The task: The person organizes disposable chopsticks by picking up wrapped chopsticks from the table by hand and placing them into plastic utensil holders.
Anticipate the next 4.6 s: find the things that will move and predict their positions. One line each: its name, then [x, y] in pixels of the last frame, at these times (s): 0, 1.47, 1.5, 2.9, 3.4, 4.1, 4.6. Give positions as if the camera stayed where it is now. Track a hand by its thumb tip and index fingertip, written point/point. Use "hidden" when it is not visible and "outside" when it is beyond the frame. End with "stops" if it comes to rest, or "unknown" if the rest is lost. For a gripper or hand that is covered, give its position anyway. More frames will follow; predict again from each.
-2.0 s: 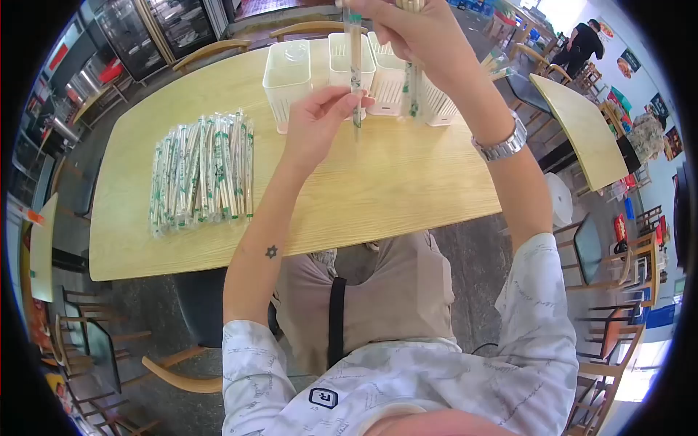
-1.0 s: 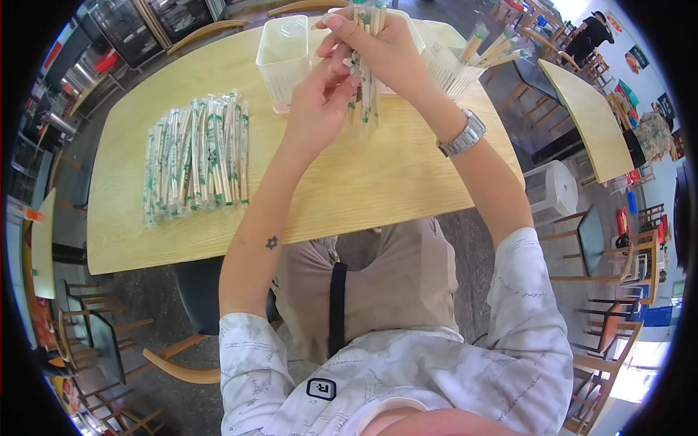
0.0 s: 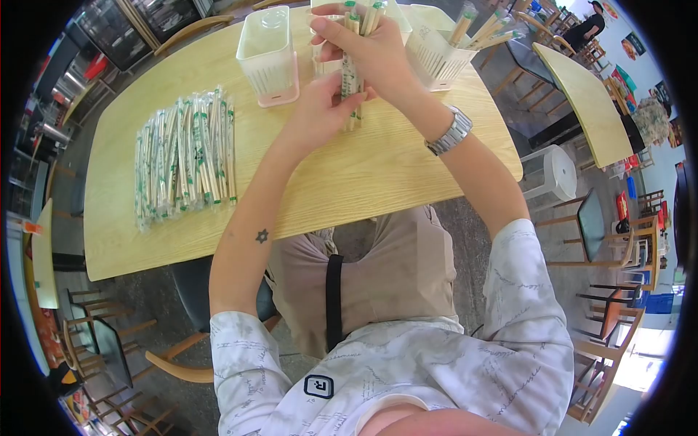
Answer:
small bundle of wrapped chopsticks: [354, 63] [361, 63] [362, 63] [366, 52] [323, 50] [366, 39] outside
left hand: [362, 95]/[364, 85] [361, 95]/[363, 84] [361, 95]/[364, 84] [366, 93]/[368, 101] [341, 67]/[351, 70] [359, 80]/[357, 83] [359, 76]/[339, 46]
right hand: [320, 17]/[315, 18] [371, 81]/[363, 70] [371, 81]/[363, 70] [413, 6]/outside [405, 8]/[384, 9] [365, 37]/[352, 31] outside

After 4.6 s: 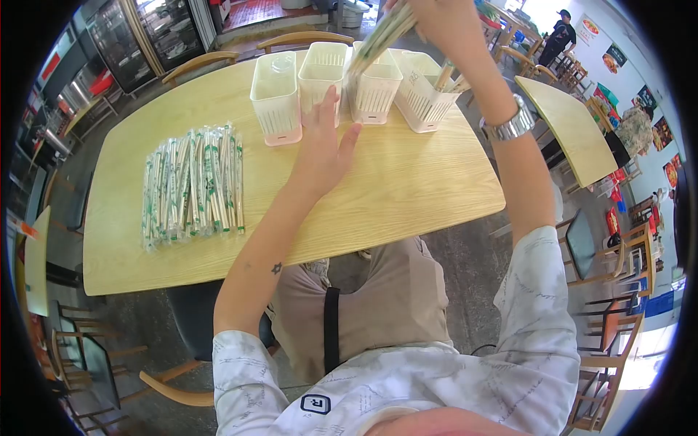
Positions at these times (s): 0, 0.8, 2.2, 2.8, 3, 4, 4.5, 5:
small bundle of wrapped chopsticks: [384, 35] [384, 55] [405, 75] stops
thick bundle of wrapped chopsticks: [205, 182] [205, 182] [205, 182] [220, 174] [218, 172] [324, 100] [324, 115] [327, 114]
left hand: [358, 122]/[341, 95] [340, 129]/[333, 106] [266, 98]/[253, 91] [228, 167]/[206, 154] [228, 168]/[209, 159] [320, 83]/[322, 84] [338, 109]/[335, 107] [340, 112]/[343, 102]
right hand: outside [380, 42]/[390, 54] [319, 152]/[310, 145] [328, 215]/[331, 209] [327, 217]/[330, 212] [334, 162]/[319, 131] [326, 166]/[323, 158] [329, 155]/[327, 148]

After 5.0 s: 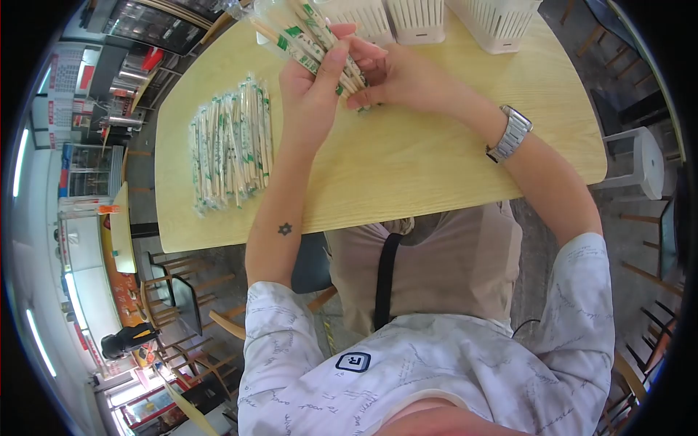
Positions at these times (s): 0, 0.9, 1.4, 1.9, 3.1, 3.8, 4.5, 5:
thick bundle of wrapped chopsticks: [317, 54] [307, 52] [307, 51] [314, 47] [325, 53] [326, 48] [296, 45] [272, 45]
left hand: [337, 45]/[348, 28] [317, 39]/[326, 23] [318, 40]/[331, 23] [326, 43]/[337, 25] [322, 42]/[342, 18] [331, 41]/[357, 28] [313, 40]/[346, 48] [302, 43]/[325, 55]
right hand: [348, 101]/[350, 89] [350, 89]/[345, 84] [351, 88]/[342, 83] [352, 92]/[355, 90] [348, 105]/[354, 98] [355, 101]/[354, 86] [355, 82]/[359, 59] unknown

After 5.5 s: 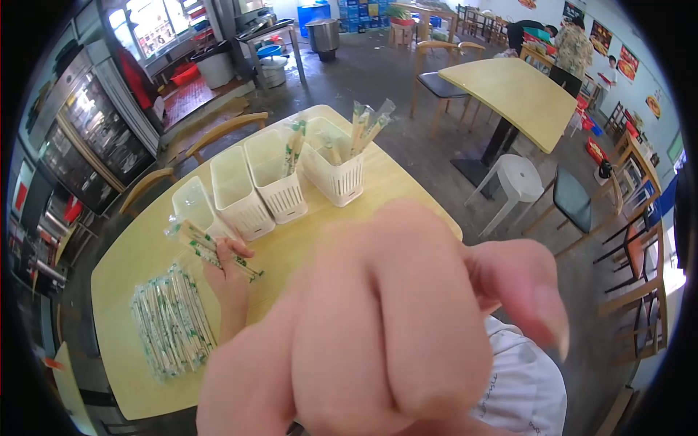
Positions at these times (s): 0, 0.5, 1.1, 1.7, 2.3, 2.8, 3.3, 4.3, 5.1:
thick bundle of wrapped chopsticks: [216, 251] [216, 251] [217, 251] [221, 253] [224, 252] [228, 253] [228, 256] [232, 256] [238, 262]
left hand: [221, 242]/[235, 248] [224, 243]/[233, 244] [229, 242]/[235, 246] [229, 245]/[236, 246] [232, 244]/[242, 250] [238, 248]/[248, 251] [239, 247]/[249, 250] [247, 249]/[257, 258] [245, 250]/[256, 259]
right hand: [521, 349]/[426, 363] [566, 297]/[497, 318] [550, 327]/[488, 339] [594, 314]/[547, 322] [611, 317]/[576, 326] [623, 355]/[598, 358] [627, 367]/[612, 365] [642, 345]/[635, 337] [317, 268]/[239, 25]

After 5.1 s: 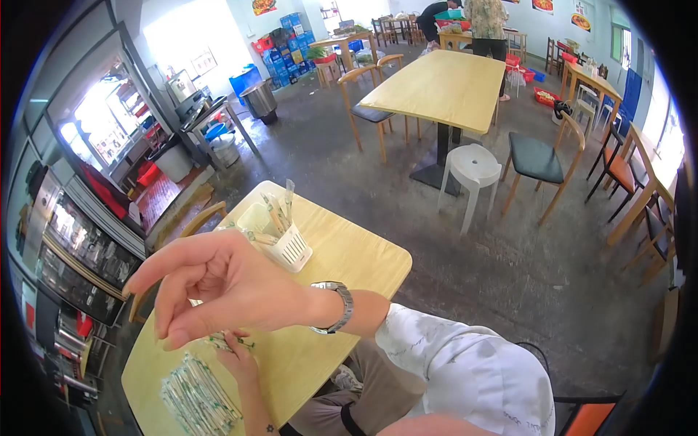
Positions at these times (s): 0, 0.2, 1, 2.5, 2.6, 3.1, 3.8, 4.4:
thick bundle of wrapped chopsticks: [226, 341] [231, 346] hidden [218, 341] [217, 340] [215, 340] [210, 338] [218, 340]
right hand: [176, 344]/[133, 282] [178, 350]/[154, 308] [187, 399]/[192, 389] [201, 406]/[197, 401] [199, 404]/[197, 397] [205, 415]/[197, 406] [211, 371]/[235, 369] [254, 386]/[249, 367]

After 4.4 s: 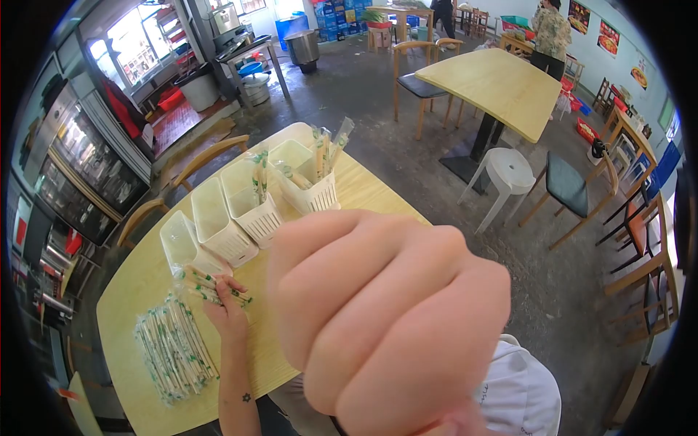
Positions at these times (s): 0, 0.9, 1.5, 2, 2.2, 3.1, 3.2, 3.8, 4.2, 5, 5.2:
left hand: [220, 280]/[228, 280] [221, 279]/[229, 279] [221, 280]/[229, 280] [222, 280]/[229, 279] [222, 280]/[229, 279] [225, 280]/[231, 279] [224, 280]/[231, 280] [226, 280]/[234, 283] [227, 281]/[234, 281] [228, 280]/[241, 289] [229, 281]/[241, 288]
right hand: outside/[326, 403] outside/[320, 422] outside/[313, 423] outside/[307, 426] outside/[301, 427] outside/[288, 428] outside/[290, 429] outside/[295, 433] outside/[292, 433] outside/[284, 433] outside

